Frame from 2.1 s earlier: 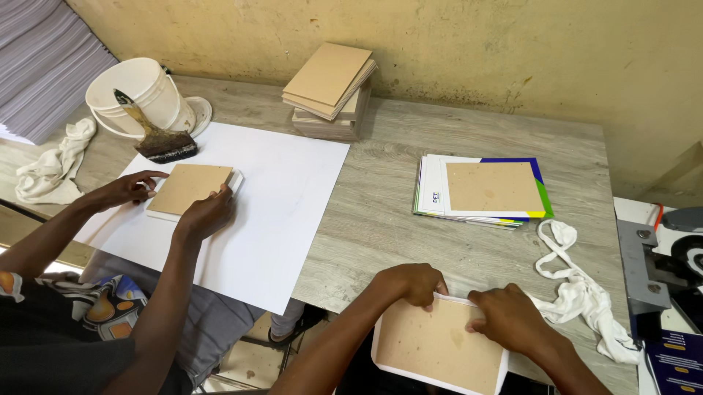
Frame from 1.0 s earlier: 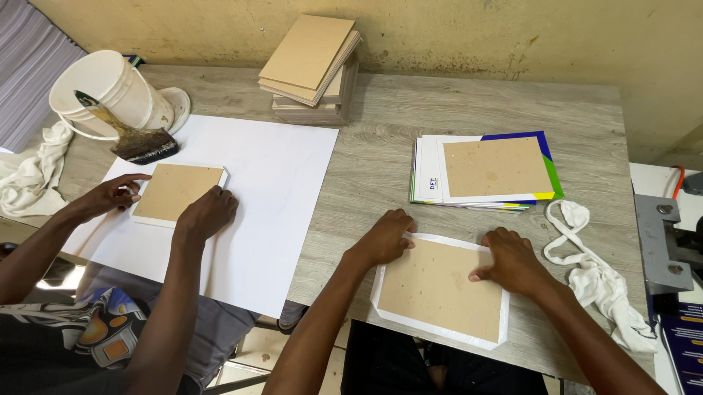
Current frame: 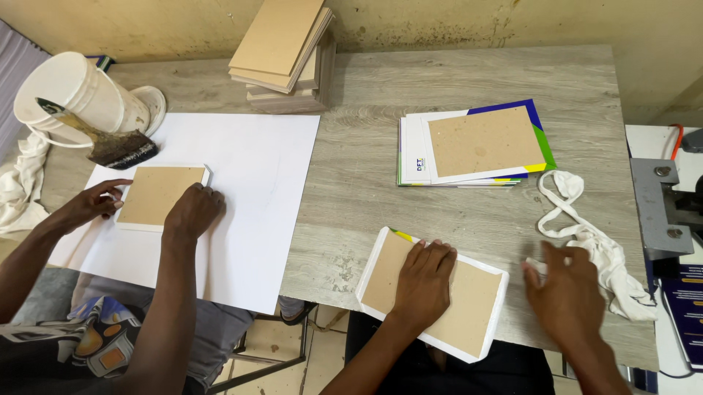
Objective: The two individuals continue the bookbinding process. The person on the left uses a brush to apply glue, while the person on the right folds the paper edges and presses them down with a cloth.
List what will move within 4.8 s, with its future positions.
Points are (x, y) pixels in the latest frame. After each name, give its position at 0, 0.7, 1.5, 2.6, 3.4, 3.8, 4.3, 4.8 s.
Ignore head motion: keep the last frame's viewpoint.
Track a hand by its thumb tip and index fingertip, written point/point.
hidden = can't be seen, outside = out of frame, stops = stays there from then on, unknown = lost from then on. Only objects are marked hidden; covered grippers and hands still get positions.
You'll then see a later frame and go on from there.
cardboard book cover wrapped in printed paper: (433, 293) (431, 291) (437, 293) (434, 290) (436, 290) (436, 296) (436, 292) (449, 330)
white cloth rag: (595, 252) (527, 234) (547, 244) (473, 210) (536, 229) (561, 244) (580, 226) (580, 226)
left hand: (443, 278)/(455, 256) (438, 280)/(447, 269) (444, 273)/(436, 241) (442, 276)/(429, 261) (434, 272)/(425, 266) (425, 281)/(415, 263) (434, 337)/(435, 330) (418, 335)/(422, 316)
right hand: (526, 273)/(544, 250) (484, 277)/(481, 281) (494, 274)/(493, 280) (407, 231)/(402, 239) (496, 274)/(501, 279) (539, 292)/(541, 298) (519, 247)/(515, 235) (447, 305)/(452, 297)

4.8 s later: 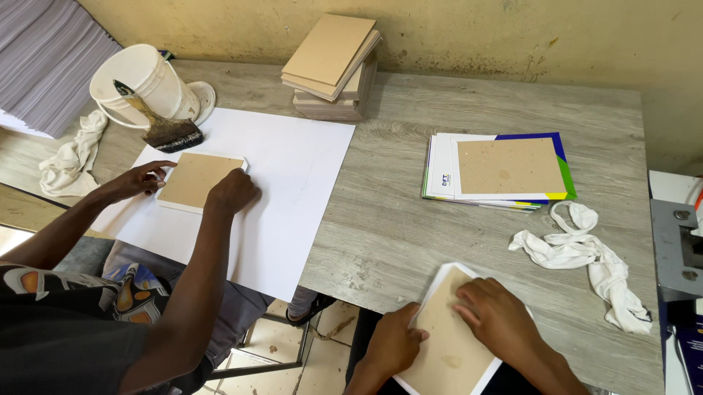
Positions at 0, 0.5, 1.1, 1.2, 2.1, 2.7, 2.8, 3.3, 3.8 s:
cardboard book cover wrapped in printed paper: (455, 338) (459, 315) (457, 279) (456, 282) (454, 289) (454, 286) (453, 286) (453, 294) (454, 294)
white cloth rag: (584, 253) (584, 253) (584, 253) (584, 253) (584, 253) (573, 261) (567, 261) (580, 273) (560, 265)
left hand: (425, 338)/(430, 322) (423, 286)/(428, 265) (423, 251)/(418, 239) (424, 251)/(419, 240) (465, 281)/(473, 257) (462, 278)/(469, 266) (462, 277)/(469, 265) (462, 285)/(462, 251) (461, 282)/(448, 252)
right hand: (455, 314)/(461, 308) (481, 308)/(480, 281) (492, 274)/(494, 247) (492, 277)/(494, 254) (535, 272)/(543, 246) (521, 280)/(518, 289) (503, 274)/(499, 280) (512, 285)/(512, 290) (477, 264)/(475, 269)

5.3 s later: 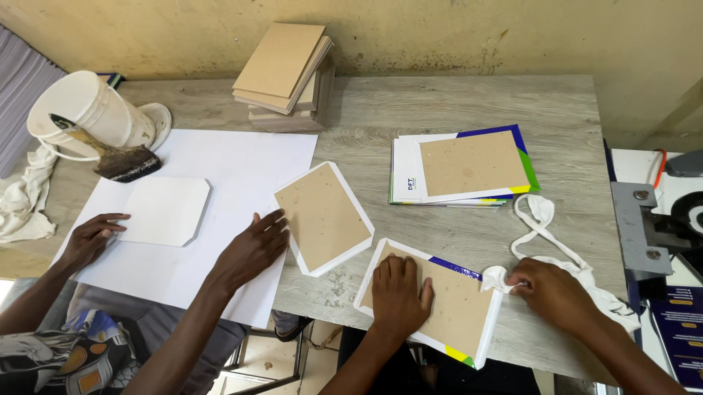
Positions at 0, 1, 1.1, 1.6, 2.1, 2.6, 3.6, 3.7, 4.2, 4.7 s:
cardboard book cover wrapped in printed paper: (429, 302) (445, 321) (457, 325) (490, 366) (502, 372) (508, 365) (475, 347) (468, 336) (436, 359) (406, 380)
white cloth rag: (574, 272) (574, 254) stops
left hand: (430, 287)/(412, 271) (449, 378)/(456, 378) (455, 383)/(459, 382) (425, 315)/(425, 316) (432, 322)/(434, 341) (435, 320)/(441, 319) (361, 316)/(417, 316) (355, 328)/(409, 315) (403, 332)/(411, 340) (429, 353)/(424, 351)
right hand: (518, 296)/(514, 297) (458, 275)/(457, 287) (458, 269)/(454, 283) (445, 317)/(449, 332) (445, 321)/(449, 338) (445, 316)/(444, 322) (477, 286)/(483, 305) (490, 276)/(489, 295) (472, 329)/(468, 278) (450, 347)/(448, 347)

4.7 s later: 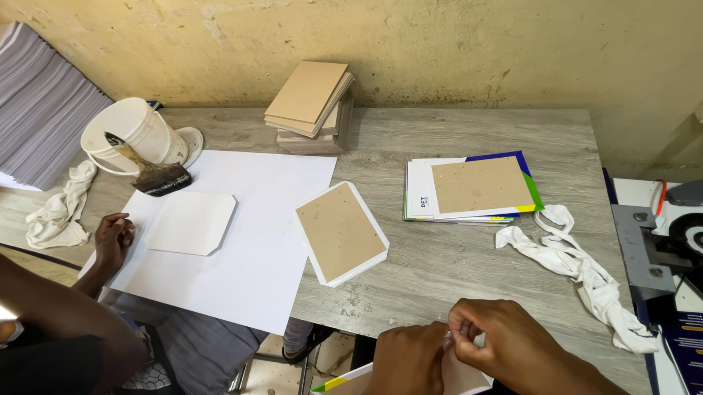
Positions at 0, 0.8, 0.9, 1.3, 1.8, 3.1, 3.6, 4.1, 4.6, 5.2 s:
cardboard book cover wrapped in printed paper: (423, 377) (424, 364) (426, 363) (433, 358) (443, 335) (449, 327) (425, 330) (426, 326) (423, 333) (428, 328)
white cloth rag: (574, 263) (574, 263) (574, 263) (574, 263) (574, 263) (574, 263) (557, 266) (522, 284) (479, 260) (540, 272)
left hand: (444, 353)/(440, 351) (431, 328)/(424, 341) (431, 326)/(422, 339) (429, 315)/(421, 332) (401, 281)/(408, 296) (458, 285)/(460, 261) (453, 306)/(455, 285) (436, 307)/(446, 291) (432, 311)/(445, 294) (360, 337)/(360, 337)
right hand: (464, 346)/(463, 345) (443, 326)/(445, 331) (443, 322)/(447, 329) (444, 317)/(442, 311) (491, 291)/(488, 306) (464, 292)/(476, 274) (513, 275)/(507, 275) (502, 311)/(491, 313) (445, 275)/(438, 278) (553, 265)/(549, 266)

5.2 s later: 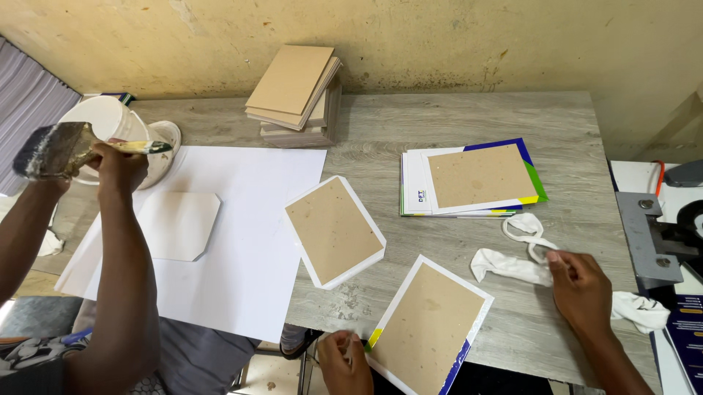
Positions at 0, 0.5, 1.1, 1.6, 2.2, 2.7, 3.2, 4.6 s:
cardboard book cover wrapped in printed paper: (427, 328) (466, 337) (503, 375) (496, 378) (480, 357) (430, 369) (421, 383) (430, 354)
white cloth rag: (544, 270) (555, 257) stops
left hand: (358, 341)/(357, 340) (399, 342)/(402, 354) (434, 335)/(442, 344) (451, 347)/(448, 355) (395, 361)/(425, 323) (412, 346)/(424, 327) (414, 367)/(427, 347) (383, 305)/(385, 332)
right hand: (556, 261)/(551, 261) (399, 351)/(403, 344) (444, 339)/(443, 347) (451, 345)/(456, 357) (498, 309)/(497, 312) (458, 344)/(448, 301) (436, 348)/(433, 350) (485, 316)/(478, 335)

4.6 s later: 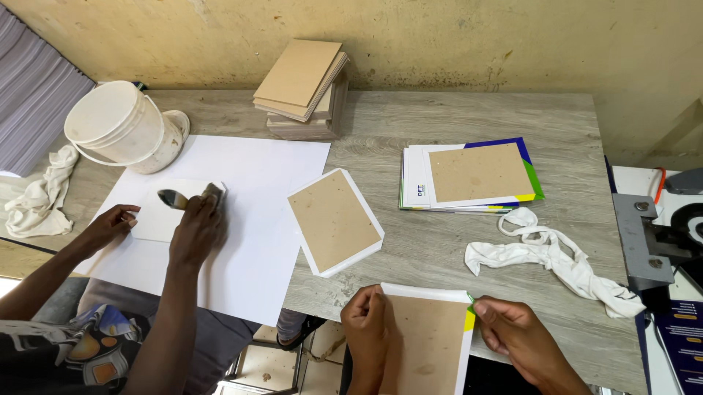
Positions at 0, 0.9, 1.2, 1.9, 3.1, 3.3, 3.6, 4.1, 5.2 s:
cardboard book cover wrapped in printed paper: (424, 346) (439, 317) (440, 320) (411, 332) (407, 330) (413, 331) (412, 331) (407, 342) (474, 177)
white cloth rag: (550, 256) (550, 256) (550, 256) (550, 256) (477, 286) (519, 285) (550, 253) (560, 243) (560, 243)
left hand: (379, 295)/(380, 321) (428, 280)/(410, 251) (441, 283)/(433, 254) (430, 300)/(442, 280) (414, 310)/(421, 297) (398, 318)/(399, 296) (338, 336)/(341, 336) (332, 338)/(332, 336) (415, 186)/(402, 185)
right hand: (479, 309)/(471, 327) (466, 278)/(468, 260) (449, 288)/(459, 261) (505, 283)/(514, 261) (490, 329)/(501, 327) (539, 323)/(542, 326) (582, 278)/(583, 273) (459, 333)/(473, 348) (521, 182)/(540, 181)

